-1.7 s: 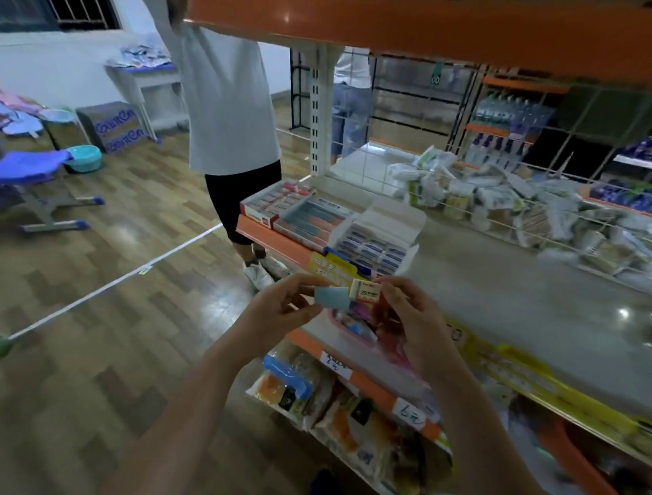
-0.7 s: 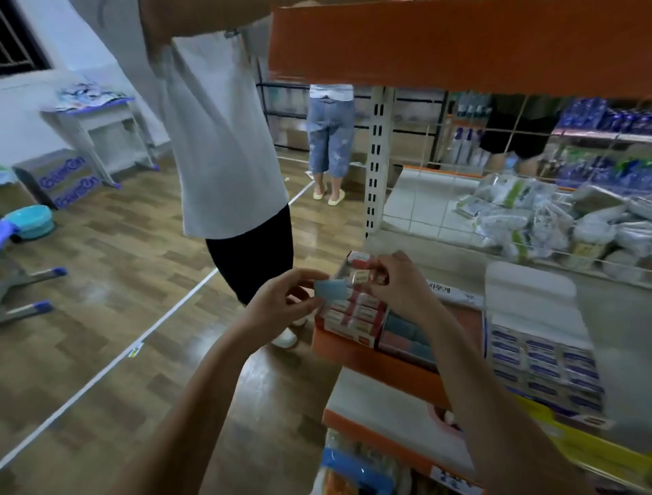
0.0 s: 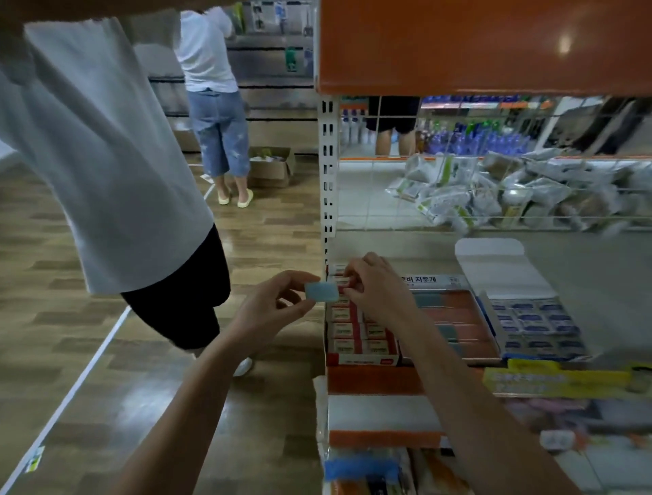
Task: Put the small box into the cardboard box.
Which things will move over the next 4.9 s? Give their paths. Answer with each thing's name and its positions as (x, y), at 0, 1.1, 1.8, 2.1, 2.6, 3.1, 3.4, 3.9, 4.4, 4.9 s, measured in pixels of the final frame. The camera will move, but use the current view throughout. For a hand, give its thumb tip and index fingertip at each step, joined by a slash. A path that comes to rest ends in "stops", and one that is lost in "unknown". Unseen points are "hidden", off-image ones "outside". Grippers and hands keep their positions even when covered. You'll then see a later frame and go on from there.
light blue eraser: (321, 292) (454, 297) (470, 297) hidden hidden hidden hidden hidden hidden hidden
left hand: (312, 301)/(319, 280) (455, 300)/(450, 284) (468, 283)/(459, 281) (598, 282)/(581, 277) outside outside outside outside outside outside
right hand: (342, 284)/(345, 270) (494, 300)/(493, 298) (489, 298)/(491, 294) (603, 311)/(606, 293) outside outside outside outside outside outside

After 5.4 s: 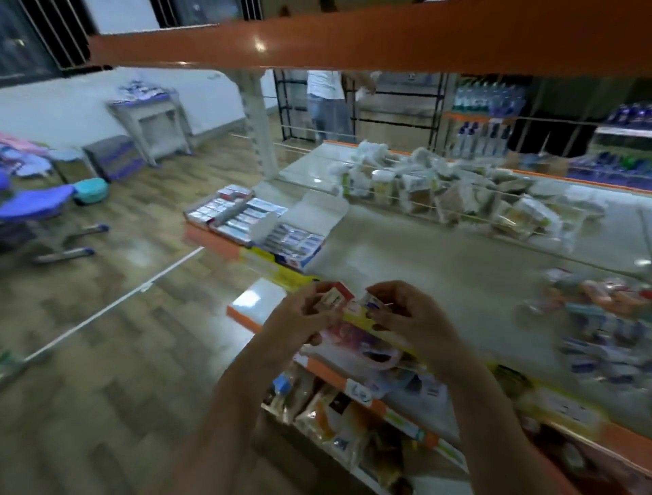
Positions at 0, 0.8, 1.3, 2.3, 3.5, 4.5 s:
red and white boxed eraser: (335, 298) (240, 241) (228, 213) (226, 192) (228, 190) hidden
blue and white boxed eraser: (374, 302) (275, 240) (274, 238) hidden hidden hidden
left hand: (341, 312)/(342, 286) (242, 250)/(244, 237) (231, 224)/(231, 210) (231, 197)/(237, 190) (234, 190)/(241, 190) (460, 345)/(478, 319)
right hand: (367, 312)/(366, 295) (269, 241)/(269, 234) (268, 240)/(272, 233) (224, 207)/(227, 206) (221, 207)/(229, 211) (485, 370)/(518, 354)

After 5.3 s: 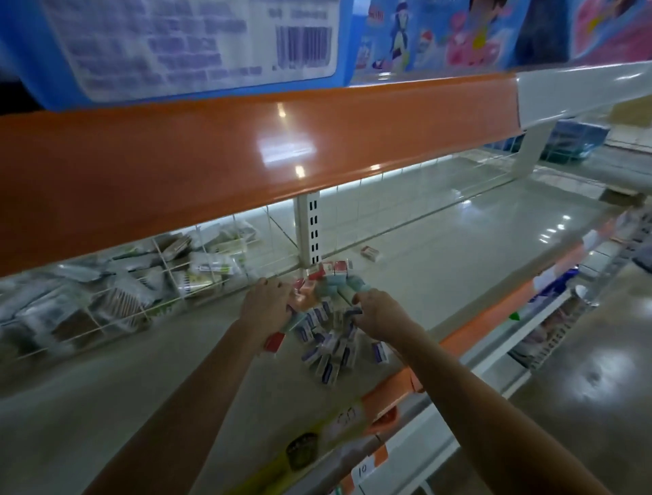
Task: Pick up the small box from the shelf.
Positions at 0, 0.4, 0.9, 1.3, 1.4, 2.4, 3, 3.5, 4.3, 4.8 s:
orange eraser: (301, 299) (299, 297) (310, 326) (269, 426) (241, 478) outside outside outside outside outside
blue and white boxed eraser: hidden (350, 307) (353, 304) (302, 391) (275, 433) outside outside outside hidden hidden
left hand: (290, 302)/(290, 283) (291, 293)/(287, 287) (302, 323)/(304, 319) (255, 429)/(265, 416) (241, 489)/(232, 471) outside outside outside outside outside
right hand: (351, 311)/(355, 303) (346, 307)/(349, 302) (351, 309)/(347, 303) (303, 391)/(299, 389) (276, 432)/(273, 428) outside outside outside outside outside/(41, 491)

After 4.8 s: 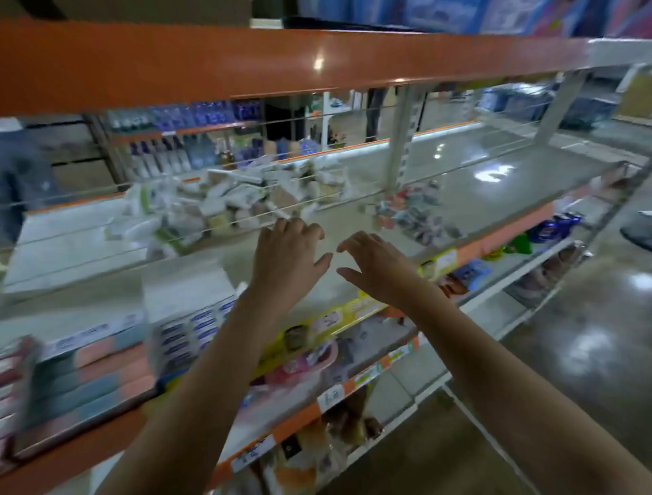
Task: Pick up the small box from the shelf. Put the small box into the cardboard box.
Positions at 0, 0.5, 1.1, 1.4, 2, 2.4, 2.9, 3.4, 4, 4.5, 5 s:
red and white boxed eraser: hidden hidden hidden (400, 193) (416, 189) (410, 211) (367, 302) (220, 388) (18, 372) outside outside
light blue eraser: hidden hidden (443, 197) (435, 199) (442, 186) (440, 200) (394, 275) (264, 332) (78, 333) (40, 354) (47, 362)
left hand: (332, 249)/(320, 229) (439, 247)/(426, 232) (411, 196)/(397, 187) (411, 193)/(394, 192) (420, 195)/(410, 183) (413, 218)/(404, 204) (376, 312)/(360, 294) (234, 396)/(205, 380) (30, 388)/outside outside outside
right hand: (336, 265)/(337, 243) (461, 252)/(460, 239) (450, 205)/(450, 198) (435, 200)/(436, 193) (444, 192)/(435, 182) (434, 197)/(441, 200) (386, 264)/(390, 271) (270, 349)/(253, 334) (74, 343)/(56, 331) (39, 361)/(36, 343) (48, 366)/(50, 349)

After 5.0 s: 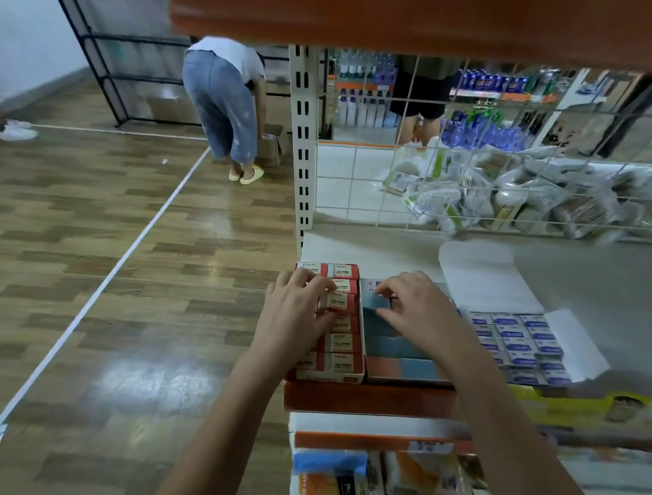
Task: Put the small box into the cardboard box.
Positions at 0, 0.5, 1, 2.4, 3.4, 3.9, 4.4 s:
left hand: (341, 304)/(335, 277) (343, 305)/(342, 287) (391, 287)/(389, 271) outside outside outside outside
right hand: (372, 303)/(372, 286) (375, 307)/(368, 297) (404, 294)/(398, 273) outside outside outside outside

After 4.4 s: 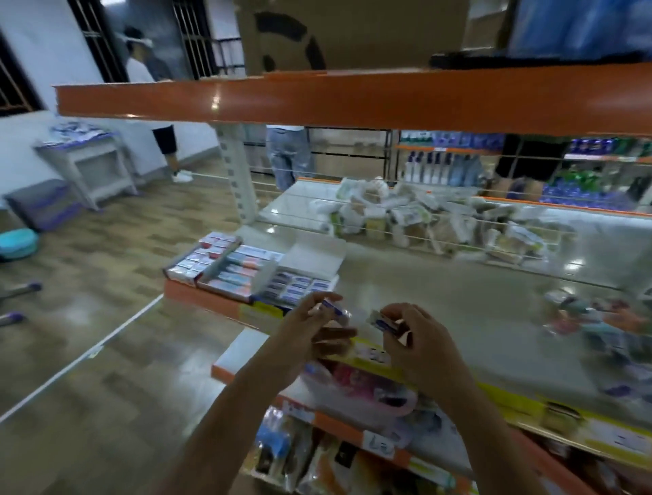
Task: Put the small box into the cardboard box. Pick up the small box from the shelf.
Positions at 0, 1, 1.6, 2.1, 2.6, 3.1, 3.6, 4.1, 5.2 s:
blue and white boxed eraser: (334, 309) (275, 285) (289, 294) hidden hidden hidden hidden hidden hidden
blue and white boxed eraser: (385, 325) (303, 295) (303, 291) (303, 291) hidden hidden hidden hidden hidden
red and white boxed eraser: hidden hidden hidden hidden hidden (506, 293) (558, 317) (562, 318) (303, 257)
blue and white boxed eraser: hidden hidden hidden hidden hidden hidden (642, 371) (638, 369) (342, 267)
left hand: (334, 306)/(342, 299) (275, 287)/(282, 274) (298, 294)/(307, 286) (297, 300)/(313, 302) (307, 291)/(324, 293) (448, 300)/(453, 298) (557, 328)/(546, 309) (552, 315)/(563, 309) (307, 277)/(313, 259)
right hand: (385, 331)/(377, 313) (305, 294)/(304, 290) (314, 292)/(316, 283) (324, 296)/(327, 291) (333, 307)/(336, 302) (482, 346)/(490, 336) (619, 355)/outside (632, 360)/(648, 356) (342, 274)/(341, 267)

